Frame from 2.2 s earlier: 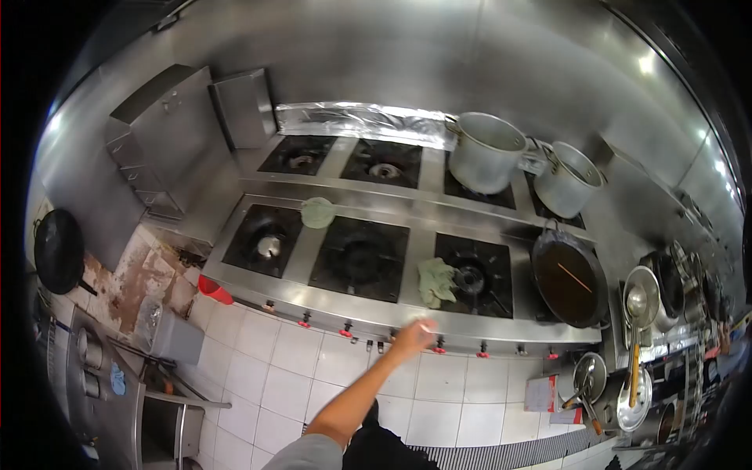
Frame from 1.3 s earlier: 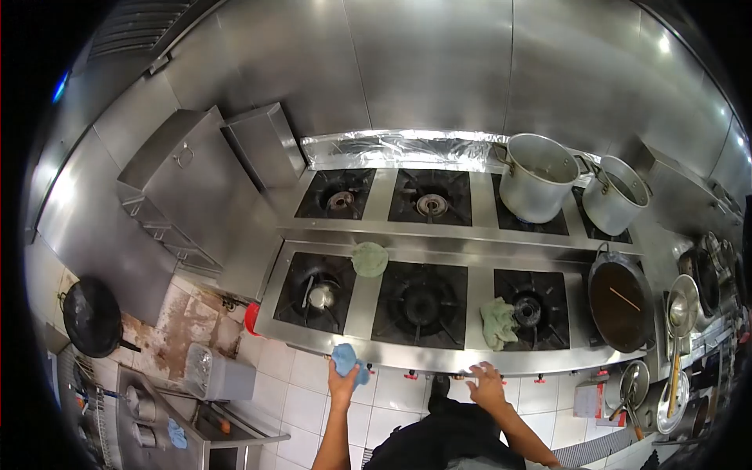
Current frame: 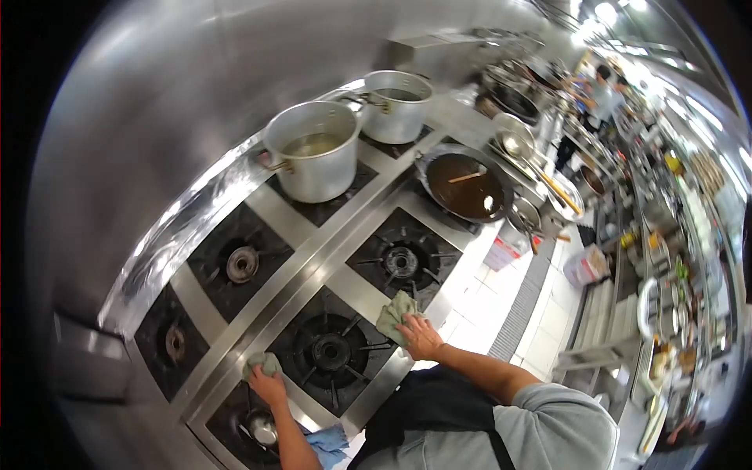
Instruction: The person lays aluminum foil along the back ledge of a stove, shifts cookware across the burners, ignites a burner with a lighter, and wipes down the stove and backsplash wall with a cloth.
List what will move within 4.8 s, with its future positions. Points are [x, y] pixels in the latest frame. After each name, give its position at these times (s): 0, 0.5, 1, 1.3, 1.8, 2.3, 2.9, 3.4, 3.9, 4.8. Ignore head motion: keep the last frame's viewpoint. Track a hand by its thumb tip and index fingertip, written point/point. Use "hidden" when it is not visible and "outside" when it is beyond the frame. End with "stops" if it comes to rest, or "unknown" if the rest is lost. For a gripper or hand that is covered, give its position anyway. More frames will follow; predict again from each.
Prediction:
large black wok: [465, 184] [465, 184] [465, 184] [465, 184] [465, 184] [465, 184] [465, 184] [467, 186] [466, 186] [453, 200]
green cloth: [262, 365] [288, 415] [360, 379] [418, 337] [431, 328] [385, 294] [397, 164] [413, 156] [410, 160] [381, 190]
green cloth: [398, 316] [457, 315] [473, 266] [473, 266] [470, 272] [502, 290] [539, 219] [516, 199] [515, 195] [509, 195]
left hand: [274, 374]/[261, 366] [288, 414]/[275, 409] [368, 396]/[364, 392] [432, 340]/[417, 337] [446, 330]/[434, 325] [400, 295]/[382, 286] [405, 163]/[396, 153] [419, 151]/[415, 149] [416, 155]/[411, 152] [386, 187]/[379, 182]
right hand: [407, 344]/[397, 327] [465, 314]/[466, 309] [478, 252]/[476, 251] [480, 254]/[479, 258] [479, 254]/[476, 265] [513, 276]/[503, 282] [549, 214]/[545, 213] [525, 186]/[522, 184] [523, 183]/[519, 179] [517, 180]/[510, 175]

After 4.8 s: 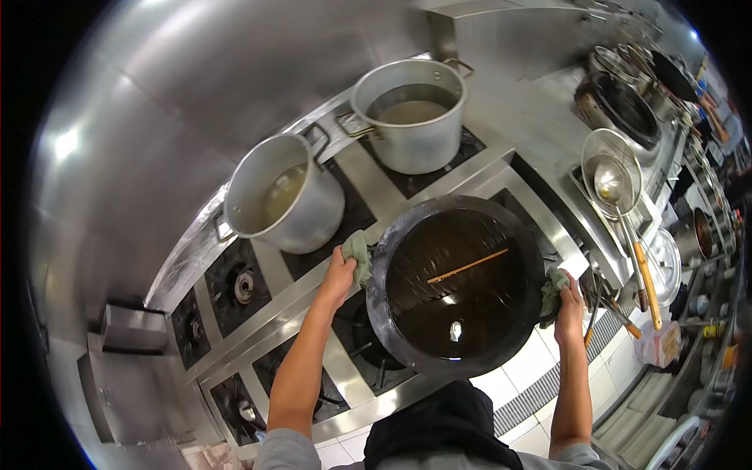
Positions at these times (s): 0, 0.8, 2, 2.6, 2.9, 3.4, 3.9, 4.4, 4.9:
large black wok: [455, 287] [276, 359] [217, 294] [217, 286] [217, 286] [213, 287] [207, 292] stops
green cloth: [357, 255] [211, 343] [175, 287] [175, 275] [177, 275] [163, 292] [191, 384] [241, 420] [261, 429]
green cloth: [552, 295] [334, 360] [242, 279] [248, 274] [245, 276] [251, 282] [248, 299] stops
left hand: [352, 260]/[352, 247] [208, 345]/[209, 337] [172, 287]/[174, 280] [173, 274]/[176, 268] [173, 273]/[175, 269] [159, 293]/[159, 289] [185, 385]/[185, 380] [245, 430]/[241, 424] [262, 436]/[257, 431]
right hand: [563, 287]/[559, 269] [333, 355]/[331, 333] [237, 268]/[237, 259] [243, 262]/[245, 254] [240, 263]/[240, 256] [247, 267]/[244, 262] [245, 285]/[240, 278] [245, 277]/[246, 267] [241, 281]/[243, 270]

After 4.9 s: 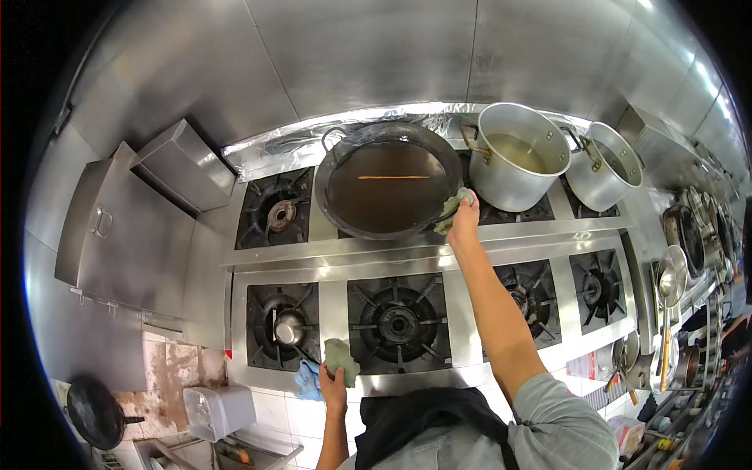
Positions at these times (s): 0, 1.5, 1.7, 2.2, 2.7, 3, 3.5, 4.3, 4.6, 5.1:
green cloth: [341, 361] [358, 361] [360, 359] [362, 359] [359, 366] [359, 362] [339, 240] stops
green cloth: [454, 210] [440, 223] [449, 217] [447, 221] [476, 275] [480, 282] [448, 226] stops
left hand: [339, 369]/[330, 361] [356, 374]/[348, 366] [359, 370]/[350, 361] [361, 368]/[352, 360] [359, 379]/[351, 371] [355, 371]/[348, 363] [337, 236]/[327, 239] [340, 229]/[335, 231] stops
right hand: [465, 195]/[466, 187] [449, 200]/[441, 196] [455, 193]/[445, 190] [457, 199]/[449, 192] [487, 258]/[486, 247] [488, 268]/[487, 253] [455, 202]/[456, 190] [452, 208]/[454, 195] stops

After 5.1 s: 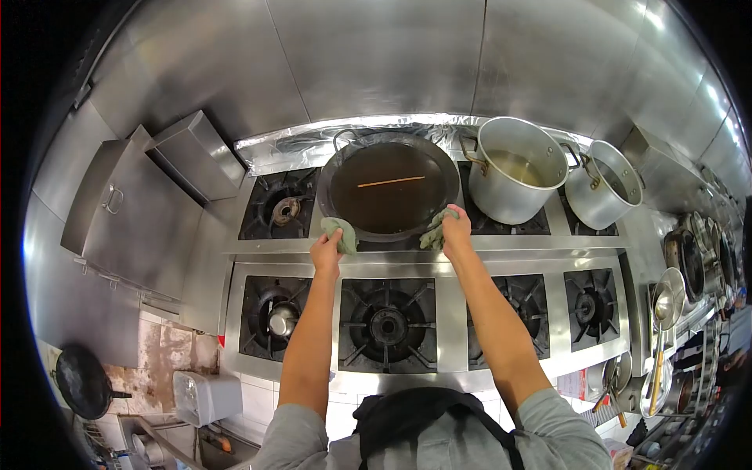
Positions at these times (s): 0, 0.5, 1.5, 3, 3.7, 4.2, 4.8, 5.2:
green cloth: [340, 234] [346, 290] [335, 375] [335, 371] [336, 366] [334, 369] [337, 375] [335, 390]
green cloth: [437, 229] [438, 232] [466, 276] [426, 239] [420, 239] [425, 242] [429, 244] [472, 335]
left hand: [338, 230]/[338, 230] [344, 294]/[344, 292] [337, 388]/[328, 380] [334, 381]/[329, 375] [336, 370]/[332, 364] [337, 379]/[332, 372] [339, 390]/[334, 384] [337, 406]/[330, 398]
right hand: [444, 214]/[447, 205] [446, 214]/[448, 206] [471, 268]/[476, 251] [432, 222]/[442, 215] [429, 224]/[438, 217] [431, 227]/[440, 218] [434, 229]/[445, 218] [472, 328]/[484, 313]

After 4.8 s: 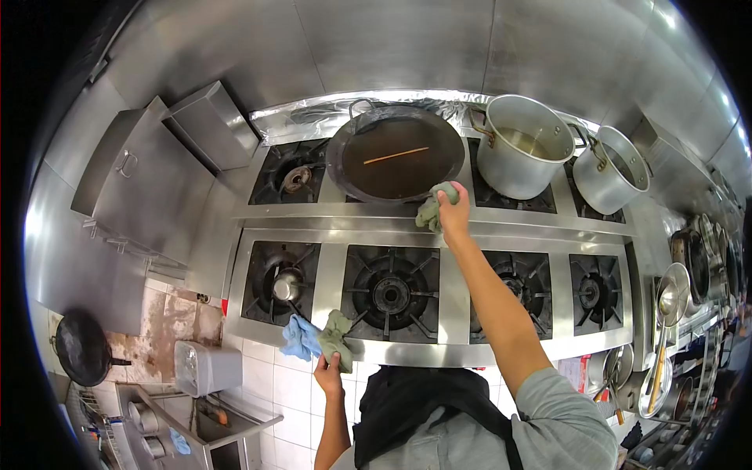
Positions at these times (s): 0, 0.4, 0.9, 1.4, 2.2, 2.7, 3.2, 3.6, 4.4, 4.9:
green cloth: [336, 338] [332, 353] [342, 376] [298, 436] [306, 381] [335, 343] [332, 339] [333, 331] [332, 333] [316, 294]
green cloth: [435, 207] [474, 304] [486, 437] outside [445, 393] [440, 352] [432, 340] [446, 228] [442, 189] [449, 188]
left hand: [337, 354]/[332, 348] [334, 368]/[327, 361] [339, 390]/[336, 378] [298, 435]/[296, 429] [303, 383]/[300, 373] [336, 393]/[320, 379] [340, 357]/[327, 340] [341, 343]/[335, 327] [337, 337]/[335, 324] [304, 288]/[304, 279]
right hand: [440, 192]/[452, 182] [475, 295]/[487, 282] [489, 426]/[492, 425] [462, 468]/[472, 465] [450, 394]/[461, 377] [443, 373]/[463, 356] [440, 338]/[441, 332] [462, 229]/[451, 217] [446, 174]/[450, 182] [452, 175]/[458, 182]

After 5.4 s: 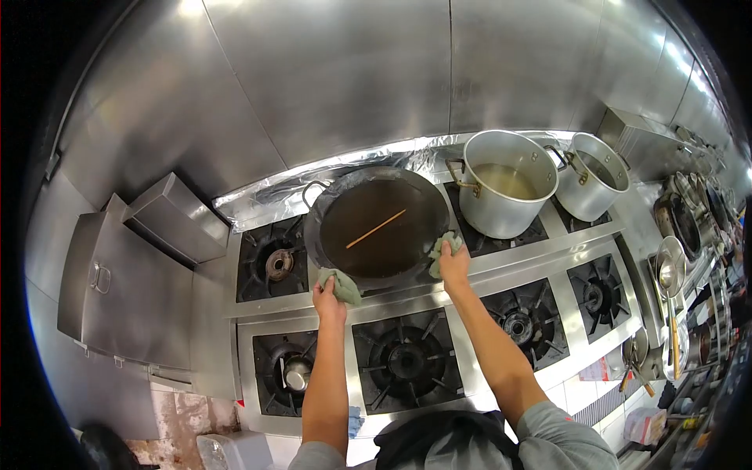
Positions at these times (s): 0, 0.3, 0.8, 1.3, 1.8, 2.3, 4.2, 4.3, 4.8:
large black wok: [377, 228] [378, 227] [380, 227] [379, 226] [377, 227] [375, 229] [395, 241] stops
green cloth: [341, 286] [337, 283] [341, 283] [333, 305] [346, 404] [350, 407] [359, 413] stops
green cloth: [443, 253] [440, 254] [441, 252] [441, 253] [438, 261] [437, 261] [479, 388] stops
left hand: [331, 276]/[326, 273] [328, 273]/[325, 271] [330, 273]/[327, 272] [321, 300]/[319, 296] [348, 408]/[340, 402] [361, 418]/[354, 412] outside outside outside
right hand: [444, 240]/[451, 243] [441, 242]/[449, 245] [440, 240]/[451, 242] [443, 241]/[450, 244] [439, 248]/[448, 251] [437, 250]/[447, 253] outside outside outside

